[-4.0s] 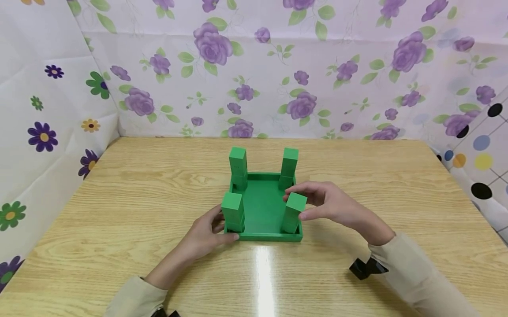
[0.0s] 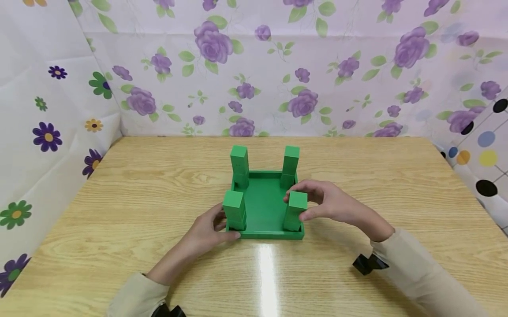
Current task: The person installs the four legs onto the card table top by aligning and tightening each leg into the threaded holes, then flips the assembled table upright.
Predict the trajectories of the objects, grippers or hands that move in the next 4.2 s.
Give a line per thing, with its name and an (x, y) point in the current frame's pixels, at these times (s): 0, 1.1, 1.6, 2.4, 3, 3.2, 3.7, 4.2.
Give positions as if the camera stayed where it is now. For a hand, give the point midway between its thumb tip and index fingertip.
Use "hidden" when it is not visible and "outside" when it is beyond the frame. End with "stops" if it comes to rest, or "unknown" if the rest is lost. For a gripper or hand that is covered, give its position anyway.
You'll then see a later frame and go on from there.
green toy table: (265, 205) (265, 205) (265, 205) (267, 196) (273, 184) stops
green table leg: (295, 211) (295, 211) (295, 211) (304, 177) (301, 144) (298, 146) (296, 143) (294, 142)
left hand: (235, 217) (234, 216) (234, 224) (226, 196) (231, 177) (231, 175) (232, 171) (230, 179)
right hand: (288, 206) (290, 217) (289, 224) (297, 203) (306, 175) (306, 173) (303, 168) (304, 177)

